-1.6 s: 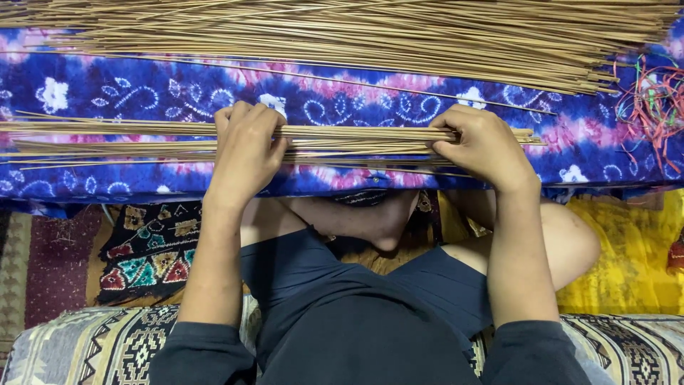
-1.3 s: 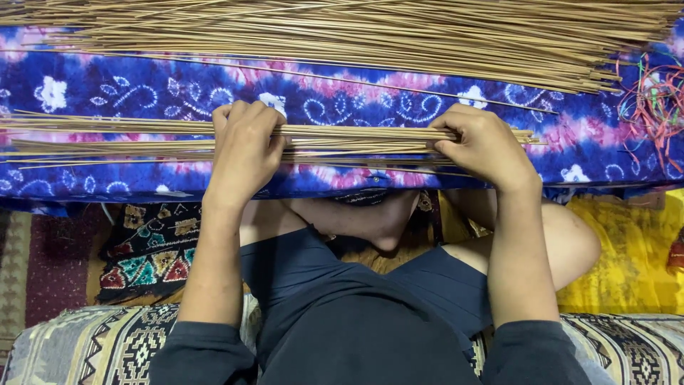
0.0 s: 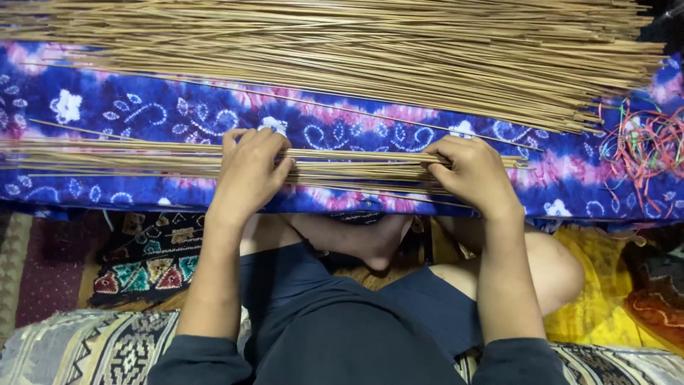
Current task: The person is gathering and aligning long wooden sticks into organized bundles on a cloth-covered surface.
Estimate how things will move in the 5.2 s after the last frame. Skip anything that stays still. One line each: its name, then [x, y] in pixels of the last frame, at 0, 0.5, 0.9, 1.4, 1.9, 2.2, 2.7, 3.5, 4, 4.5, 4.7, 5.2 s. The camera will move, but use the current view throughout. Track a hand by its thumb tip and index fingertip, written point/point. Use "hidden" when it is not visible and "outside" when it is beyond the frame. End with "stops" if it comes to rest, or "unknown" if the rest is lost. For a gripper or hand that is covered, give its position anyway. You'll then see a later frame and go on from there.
left hand: [290, 161]/[290, 154] [290, 157]/[288, 150] [297, 157]/[293, 153] [301, 156]/[294, 152] [299, 158]/[296, 152] [298, 156]/[295, 154] [301, 153]/[296, 152] stops

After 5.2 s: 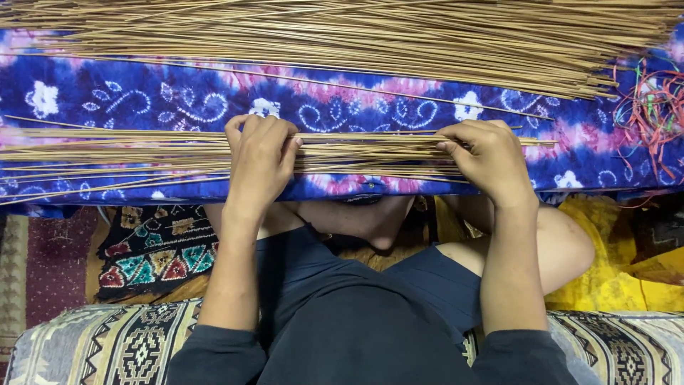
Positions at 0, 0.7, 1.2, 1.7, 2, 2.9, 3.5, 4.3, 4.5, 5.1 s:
left hand: [301, 140]/[297, 137] [299, 137]/[297, 136] [298, 136]/[297, 137] [299, 138]/[296, 138] [299, 137]/[297, 138] [298, 135]/[297, 136] [307, 172]/[301, 126] [302, 160]/[285, 148] stops
right hand: [443, 148]/[439, 140] [441, 149]/[437, 141] [440, 146]/[437, 139] [439, 149]/[436, 142] [440, 146]/[436, 139] [438, 144]/[436, 139] [423, 174]/[429, 128] [445, 169]/[452, 146] [446, 166]/[462, 141] [450, 181]/[460, 141]

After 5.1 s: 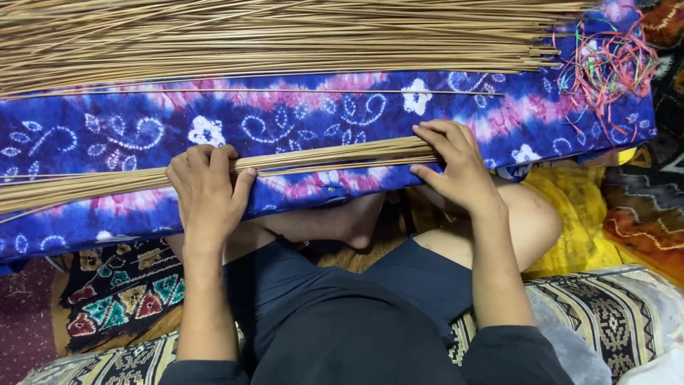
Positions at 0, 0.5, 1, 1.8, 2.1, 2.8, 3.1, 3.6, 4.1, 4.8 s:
small bundle of long wooden sticks: [244, 168] [242, 168] [241, 169] [253, 140] [258, 150] [240, 158] [238, 157] [253, 154] [255, 173] [251, 171]
left hand: [256, 169]/[233, 160] [252, 167]/[229, 160] [255, 165]/[232, 160] [189, 148]/[193, 163] [232, 146]/[232, 155] [225, 162]/[217, 155] [222, 161]/[213, 155] [251, 133]/[237, 139] [261, 175]/[256, 168] [196, 180]/[188, 182]
right hand: [410, 169]/[412, 129] [416, 163]/[424, 147] [413, 171]/[427, 153] [541, 105]/[509, 73] [521, 94]/[510, 73] [487, 94]/[450, 83] [466, 104]/[418, 100] [523, 138]/[467, 97] [473, 107]/[463, 84] [500, 106]/[454, 109]

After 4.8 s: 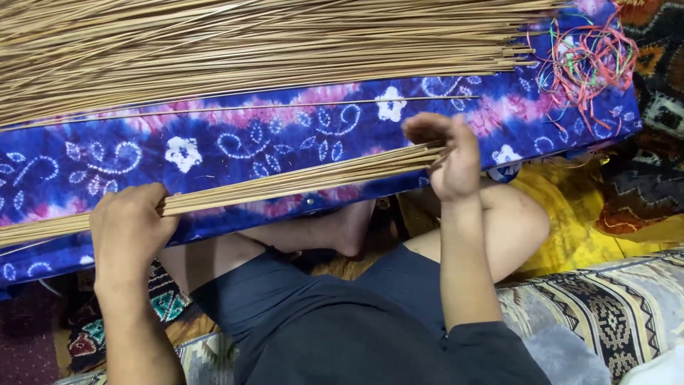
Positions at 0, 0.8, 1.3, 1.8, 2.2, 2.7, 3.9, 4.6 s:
small bundle of long wooden sticks: [214, 198] [203, 186] [202, 192] [204, 191] [202, 190] [195, 193] [189, 188] [196, 184]
left hand: [165, 207]/[156, 210] [198, 175]/[180, 191] [218, 183]/[187, 204] [219, 173]/[183, 199] [219, 168]/[180, 198] [222, 167]/[182, 197] [194, 165]/[170, 190] [191, 172]/[171, 190]
right hand: [464, 116]/[419, 121] [396, 135]/[388, 127] [396, 133]/[387, 134] [390, 152]/[379, 150] [391, 143]/[389, 147] [385, 146]/[387, 149] [410, 112]/[352, 113] [368, 144]/[369, 118]

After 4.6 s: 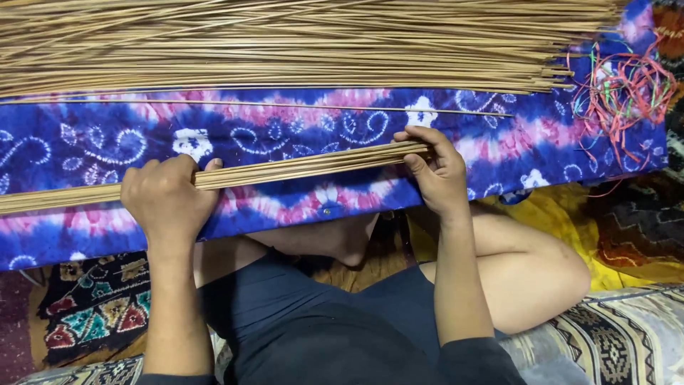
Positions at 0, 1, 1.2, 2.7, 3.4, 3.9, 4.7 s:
right hand: [404, 155]/[407, 129] [390, 157]/[390, 151] [388, 157]/[391, 149] [390, 179]/[392, 182] [430, 167]/[427, 164] [445, 158]/[448, 135] [370, 159]/[377, 161]

